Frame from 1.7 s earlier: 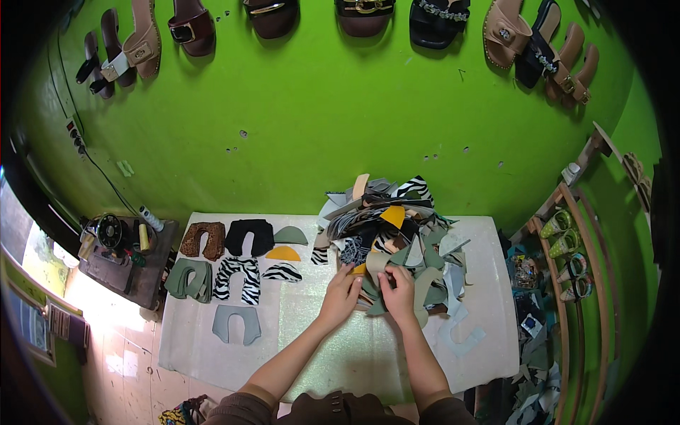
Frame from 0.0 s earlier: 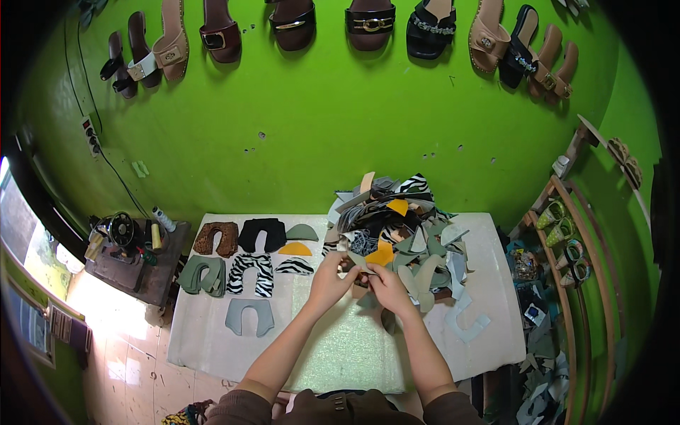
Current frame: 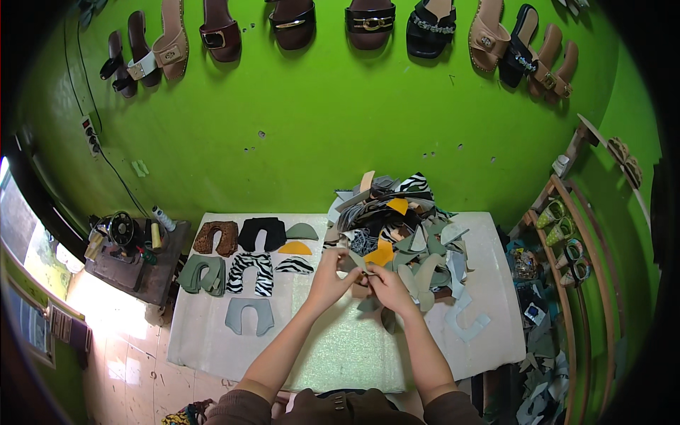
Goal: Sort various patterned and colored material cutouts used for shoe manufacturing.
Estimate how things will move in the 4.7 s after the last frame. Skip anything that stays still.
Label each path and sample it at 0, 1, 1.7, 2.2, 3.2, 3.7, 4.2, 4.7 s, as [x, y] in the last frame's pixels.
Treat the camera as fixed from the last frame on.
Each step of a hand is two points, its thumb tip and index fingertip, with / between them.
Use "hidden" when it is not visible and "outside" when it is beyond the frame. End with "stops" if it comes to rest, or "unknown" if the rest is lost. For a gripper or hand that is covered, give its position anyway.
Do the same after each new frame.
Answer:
green U-shaped cutout: [361, 265] [336, 290] [231, 269] [210, 264] [205, 262] [210, 264] [204, 262] [204, 262]
left hand: [358, 267]/[351, 261] [322, 289]/[324, 287] [214, 276]/[222, 275] [196, 274]/[203, 271] [194, 275]/[193, 266] [208, 280]/[206, 265] [215, 281]/[212, 267] [297, 297]/[294, 280]
right hand: [370, 276]/[365, 269] [350, 289]/[348, 289] [251, 277]/[246, 275] [228, 277]/[226, 267] [224, 282]/[219, 270] [215, 288]/[218, 271] [218, 285]/[220, 269] [300, 297]/[302, 280]

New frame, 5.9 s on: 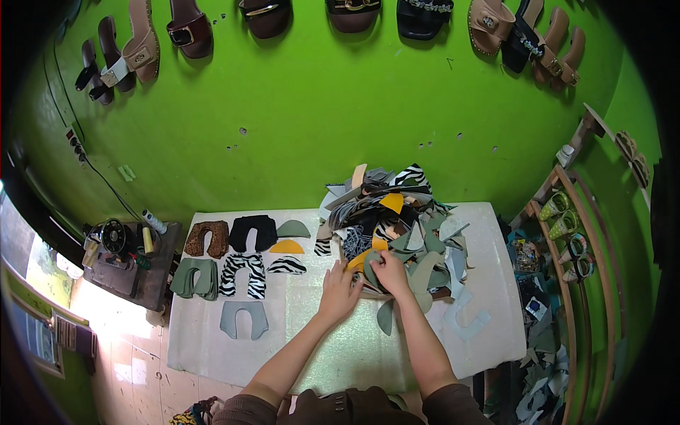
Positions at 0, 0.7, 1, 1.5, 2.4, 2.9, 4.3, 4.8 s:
green half-moon cutout: [371, 267] [355, 283] [356, 273] [356, 273] [360, 276] [361, 278] [358, 286] [342, 316]
green half-moon cutout: hidden hidden [386, 276] [392, 273] [373, 273] [370, 275] [359, 286] [343, 316]
left hand: [363, 284]/[357, 269] [347, 275]/[349, 275] [344, 270]/[346, 269] [349, 278]/[346, 264] [354, 277]/[358, 269] [353, 279]/[359, 272] [341, 284]/[348, 282] [328, 319]/[334, 312]
right hand: [372, 265]/[374, 261] [368, 279]/[371, 276] [396, 273]/[400, 268] [399, 276]/[402, 268] [373, 276]/[374, 276] [370, 278]/[374, 278] [376, 287]/[369, 287] [380, 324]/[388, 314]

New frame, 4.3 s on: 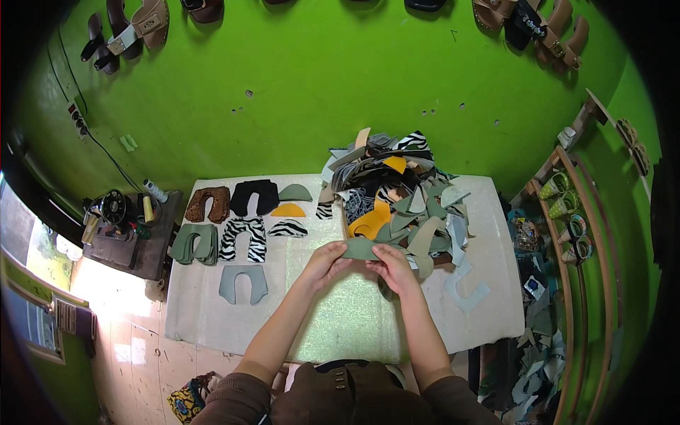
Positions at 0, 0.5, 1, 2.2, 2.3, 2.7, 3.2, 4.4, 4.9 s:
green half-moon cutout: [359, 249] [342, 282] [340, 284] [302, 271] [299, 271] [294, 243] [294, 195] hidden hidden
green half-moon cutout: [360, 249] [343, 281] [342, 283] [306, 272] [303, 272] [299, 246] [297, 198] hidden hidden
green half-moon cutout: [386, 288] [383, 280] [367, 291] [305, 269] [298, 271] [293, 242] [292, 193] hidden hidden
left hand: [342, 246]/[349, 244] [328, 283]/[334, 277] [331, 288]/[332, 279] [301, 277]/[302, 264] [295, 274]/[297, 263] [283, 244]/[286, 240] [285, 200]/[284, 197] [292, 205]/[292, 191] [294, 206]/[295, 194]
right hand: [377, 249]/[370, 250] [379, 291]/[387, 281] [372, 287]/[374, 288] [313, 269]/[312, 270] [311, 267]/[313, 265] [304, 243]/[304, 246] [309, 199]/[313, 197] [302, 206]/[298, 189] [305, 208]/[301, 194]

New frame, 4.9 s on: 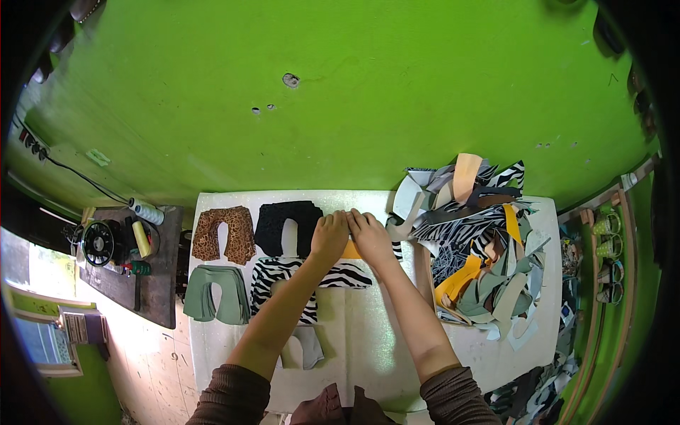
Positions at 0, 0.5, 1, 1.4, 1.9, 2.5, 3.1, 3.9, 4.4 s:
left hand: [341, 228]/[342, 212] [344, 233]/[342, 216] [342, 228]/[342, 212] [348, 226]/[347, 207] [347, 238]/[350, 217] [369, 287]/[368, 270] [456, 292]/[451, 285] [460, 288]/[444, 277] [465, 278]/[457, 273]
right hand: [356, 232]/[352, 213] [357, 233]/[350, 214] [359, 231]/[363, 215] [365, 225]/[369, 215] [352, 239]/[358, 216] [375, 296]/[377, 274] [477, 291]/[470, 283] [495, 269]/[497, 266] [494, 274]/[496, 269]

